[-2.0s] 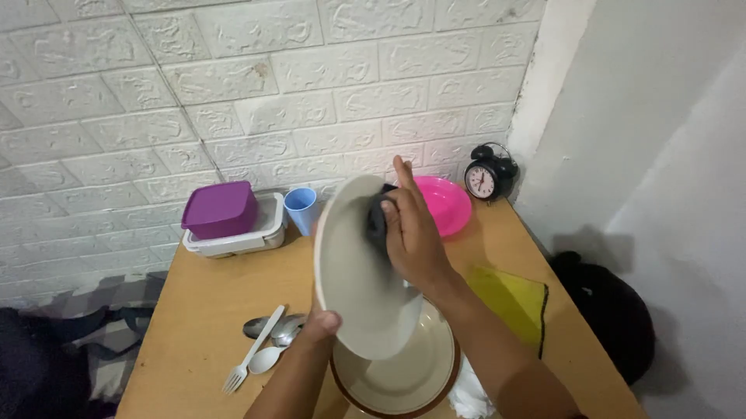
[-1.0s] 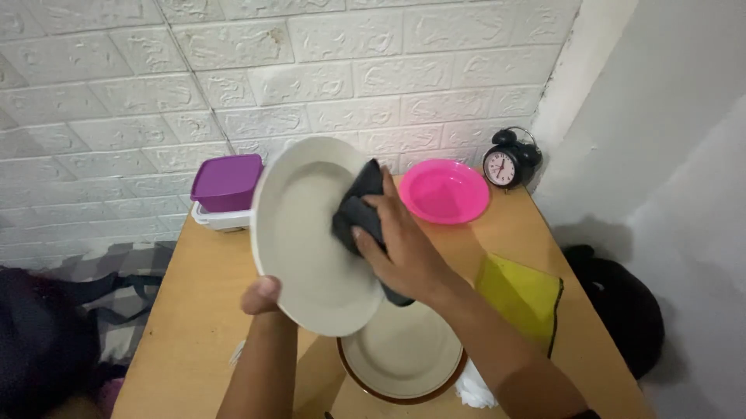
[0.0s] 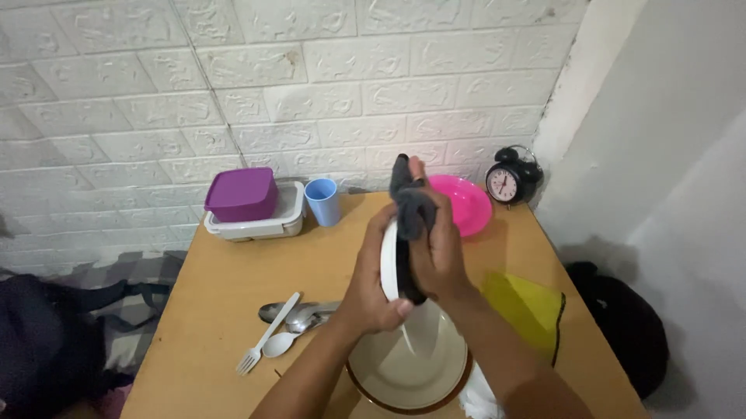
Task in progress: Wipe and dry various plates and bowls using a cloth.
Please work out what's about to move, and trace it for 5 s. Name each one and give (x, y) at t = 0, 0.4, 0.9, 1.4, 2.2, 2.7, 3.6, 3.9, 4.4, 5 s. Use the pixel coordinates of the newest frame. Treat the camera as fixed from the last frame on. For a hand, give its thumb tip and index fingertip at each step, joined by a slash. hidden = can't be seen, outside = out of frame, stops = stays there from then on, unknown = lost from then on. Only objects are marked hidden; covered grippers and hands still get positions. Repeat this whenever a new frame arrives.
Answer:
white plastic plate: (402, 279) (344, 250) (368, 233) (367, 234) (340, 238) (346, 224) (392, 251) (353, 237) (365, 239) (406, 268)
dark grey cloth with yellow backing: (410, 223) (389, 242) (384, 273) (383, 289) (387, 285) (383, 280) (415, 250) (387, 281) (393, 289) (386, 240)
left hand: (408, 308)/(394, 204) (339, 313)/(318, 193) (389, 304)/(350, 202) (375, 277)/(339, 190) (321, 278)/(306, 182) (372, 287)/(325, 173) (413, 318)/(388, 207) (351, 281)/(325, 185) (335, 256)/(332, 187) (356, 248)/(388, 232)
right hand: (414, 213)/(405, 186) (385, 233)/(394, 199) (372, 247)/(366, 224) (375, 263)/(371, 235) (367, 271)/(357, 255) (361, 273)/(356, 256) (393, 237)/(395, 216) (375, 272)/(364, 254) (379, 277)/(361, 261) (381, 239)/(379, 217)

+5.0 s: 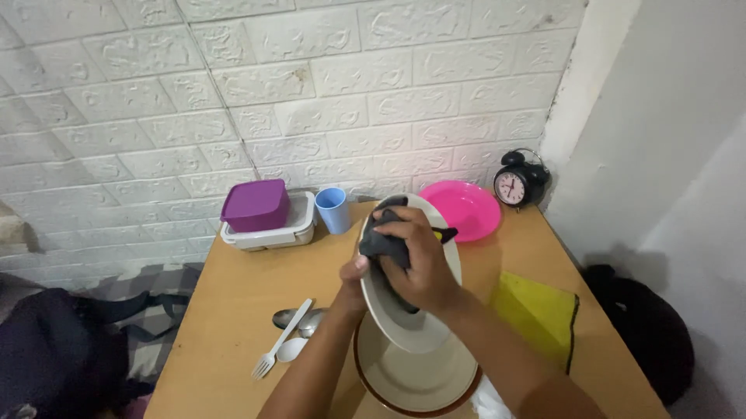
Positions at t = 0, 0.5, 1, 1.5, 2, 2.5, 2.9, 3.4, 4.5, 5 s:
white plastic plate: (410, 275) (316, 231) (404, 273) (327, 226) (404, 272) (349, 229) (391, 259) (386, 237) (358, 246) (396, 246)
dark grey cloth with yellow backing: (388, 247) (369, 271) (394, 246) (363, 292) (403, 234) (372, 292) (402, 235) (383, 258) stops
left hand: (361, 256)/(392, 239) (292, 250)/(286, 268) (382, 290)/(372, 208) (322, 277)/(279, 194) (402, 325)/(379, 217) (362, 283)/(318, 204) (388, 320)/(361, 209) (395, 305)/(356, 214) (371, 335)/(332, 216) (398, 324)/(368, 217)
right hand: (383, 246)/(380, 224) (365, 279)/(349, 243) (399, 233)/(388, 195) (346, 281)/(330, 252) (402, 223)/(403, 184) (361, 268)/(344, 242) (402, 222)/(404, 183) (382, 250)/(368, 213) (379, 240)/(376, 207) (384, 252)/(378, 208)

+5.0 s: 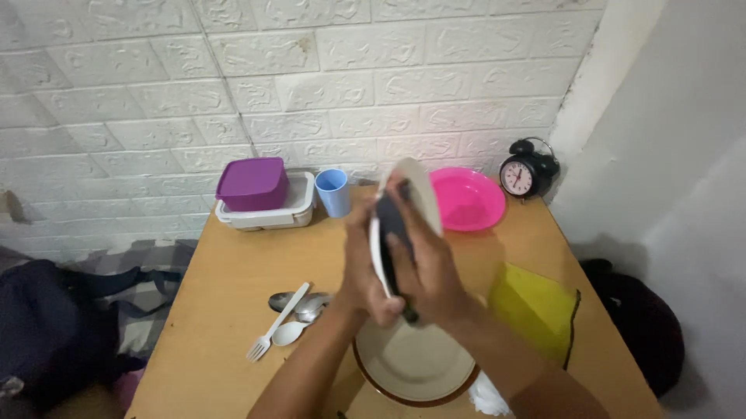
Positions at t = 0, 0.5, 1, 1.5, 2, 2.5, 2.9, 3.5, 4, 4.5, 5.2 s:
white plastic plate: (406, 230) (365, 213) (401, 246) (386, 235) (397, 237) (404, 245) (381, 239) (365, 220) (387, 233) (355, 211) (344, 219)
dark grey cloth with yellow backing: (393, 242) (400, 314) (426, 218) (426, 280) (421, 227) (397, 262) (414, 212) (338, 256) (408, 212) (419, 207) (382, 229)
left hand: (406, 313)/(376, 199) (379, 279)/(347, 188) (414, 324)/(394, 208) (400, 326)/(377, 211) (403, 318)/(392, 203) (374, 284)/(372, 196) (340, 273)/(338, 193) (387, 253)/(373, 193) (389, 235)/(349, 175) (341, 233)/(297, 190) (350, 247)/(310, 194)
right hand: (392, 236)/(387, 189) (385, 287)/(362, 245) (431, 205)/(427, 178) (408, 261)/(398, 244) (421, 212)/(416, 191) (378, 242)/(374, 227) (434, 201)/(431, 166) (351, 279)/(340, 228) (417, 232)/(411, 196) (429, 229)/(431, 201) (402, 246)/(402, 213)

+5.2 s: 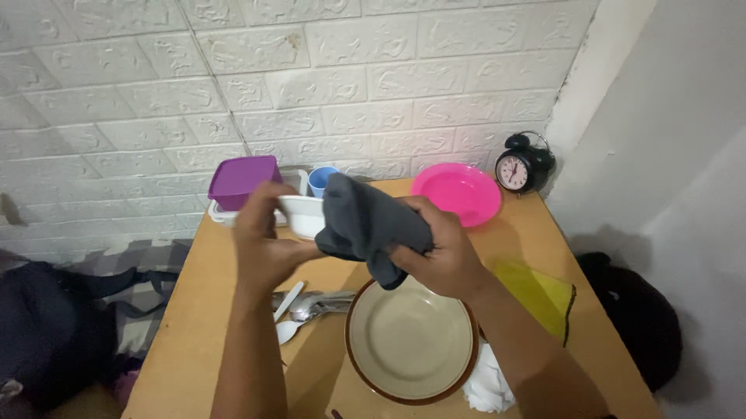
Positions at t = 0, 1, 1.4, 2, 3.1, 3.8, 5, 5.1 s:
white plastic plate: (332, 219) (334, 210) (334, 198) (333, 184) hidden (355, 205) (380, 201) (370, 197)
dark grey cloth with yellow backing: (371, 228) (395, 226) (369, 239) (423, 185) (374, 235) (398, 218) (410, 144) (372, 165)
left hand: (339, 247)/(297, 195) (325, 229)/(281, 192) (360, 260)/(348, 209) (305, 206)/(259, 162) (369, 255)/(347, 215) (350, 225)/(289, 155) (337, 213)/(364, 224) (344, 201)/(368, 209)
right hand: (391, 245)/(390, 212) (406, 244)/(413, 213) (386, 253)/(385, 228) (426, 216)/(425, 197) (397, 252)/(392, 230) (420, 230)/(416, 208) (441, 197)/(427, 145) (409, 208)/(384, 171)

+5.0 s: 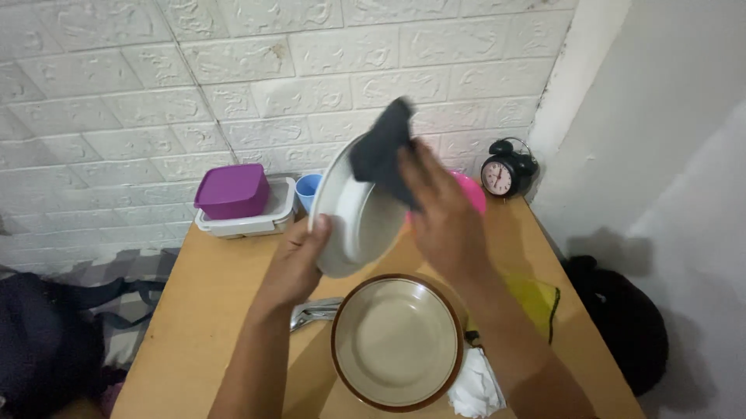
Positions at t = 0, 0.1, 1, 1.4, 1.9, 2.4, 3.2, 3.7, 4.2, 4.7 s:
white plastic plate: (359, 207) (349, 203) (360, 223) (307, 176) (331, 177) (344, 198) (301, 185) (353, 231) (359, 207) (335, 188)
dark grey cloth with yellow backing: (386, 151) (348, 172) (384, 182) (390, 188) (312, 236) (424, 176) (372, 220) (378, 196) (405, 196) (345, 229)
left hand: (316, 220)/(344, 230) (322, 207)/(348, 215) (338, 224)/(364, 245) (230, 208)/(279, 181) (319, 228)/(327, 217) (270, 213)/(300, 192) (231, 203)/(268, 175) (350, 209)/(369, 235) (307, 206)/(341, 213) (294, 208)/(322, 210)
right hand: (418, 203)/(402, 152) (386, 214)/(359, 177) (384, 219)/(403, 169) (391, 213)/(393, 193) (337, 275)/(323, 239) (438, 198)/(434, 171) (380, 240)/(374, 214) (400, 213)/(386, 193) (422, 198)/(408, 188) (349, 265)/(329, 256)

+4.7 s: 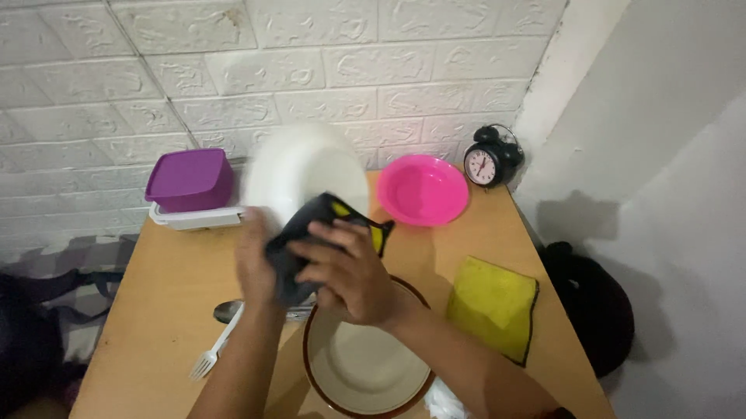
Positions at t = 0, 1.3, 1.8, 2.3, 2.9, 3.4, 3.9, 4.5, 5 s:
white plastic plate: (307, 186) (314, 193) (272, 177) (359, 202) (298, 190) (354, 216) (268, 185) (326, 238) (350, 278)
dark grey cloth with yellow backing: (317, 240) (391, 197) (306, 233) (413, 185) (346, 217) (400, 197) (322, 238) (366, 225) (429, 202)
left hand: (257, 211)/(293, 210) (243, 210)/(286, 194) (217, 205)/(278, 180) (315, 225)/(343, 231) (221, 208)/(274, 177) (316, 239)/(335, 254) (207, 199)/(253, 195) (321, 245)/(326, 273) (344, 314)/(369, 303)
right hand: (321, 283)/(299, 269) (410, 202)/(393, 187) (303, 288)/(291, 281) (427, 174)/(417, 162) (341, 271)/(334, 260) (426, 181)/(416, 166) (324, 258)/(320, 251) (383, 210)/(371, 198) (447, 173)/(438, 160)

